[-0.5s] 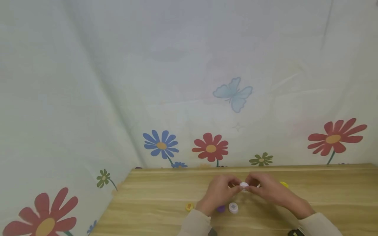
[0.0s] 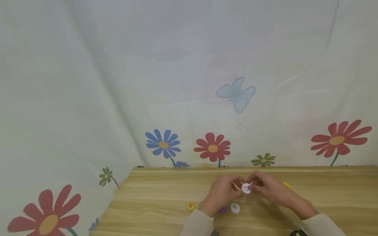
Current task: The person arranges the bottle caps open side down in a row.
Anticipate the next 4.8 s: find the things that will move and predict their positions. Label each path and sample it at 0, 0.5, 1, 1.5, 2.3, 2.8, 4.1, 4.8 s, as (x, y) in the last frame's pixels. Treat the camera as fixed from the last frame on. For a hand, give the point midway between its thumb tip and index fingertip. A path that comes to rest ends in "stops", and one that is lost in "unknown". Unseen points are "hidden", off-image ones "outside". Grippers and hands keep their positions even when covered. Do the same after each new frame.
white bottle cap with pink print: (246, 188) (248, 192) (249, 199) (250, 205) (250, 207) stops
left hand: (240, 186) (242, 191) (243, 198) (242, 203) (243, 205) (243, 193) (247, 180) (251, 181)
right hand: (242, 185) (244, 193) (246, 199) (248, 204) (248, 205) (250, 185) (248, 180) (254, 180)

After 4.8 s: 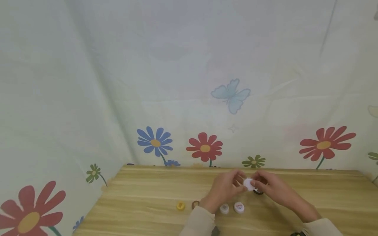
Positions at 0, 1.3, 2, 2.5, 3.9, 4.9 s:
plain white bottle cap: (249, 184) (253, 202) (254, 207) stops
left hand: (241, 181) (245, 202) (246, 205) (246, 196) (249, 186) (257, 185)
right hand: (244, 180) (248, 204) (251, 207) (254, 198) (254, 186) (262, 184)

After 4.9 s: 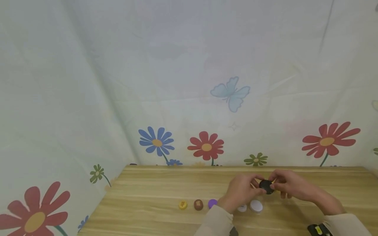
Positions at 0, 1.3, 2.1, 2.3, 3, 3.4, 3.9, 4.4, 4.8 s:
large black bottle cap: (266, 187) (270, 204) stops
left hand: (259, 184) (262, 202) (263, 202) (263, 201) (266, 184) (267, 184) (266, 185) (266, 184) (268, 182)
right hand: (265, 182) (268, 202) (269, 203) (269, 203) (272, 182) (273, 183) (269, 185) (268, 182) (269, 180)

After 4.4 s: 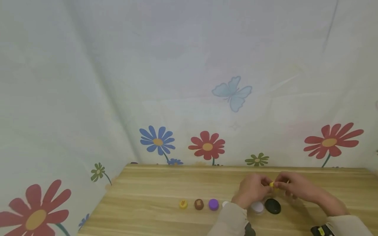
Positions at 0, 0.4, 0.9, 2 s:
bright yellow bottle cap: (272, 185) (276, 185) (280, 189) (287, 201)
left hand: (267, 185) (269, 182) (272, 187) (280, 200)
right hand: (269, 183) (270, 180) (276, 187) (283, 198)

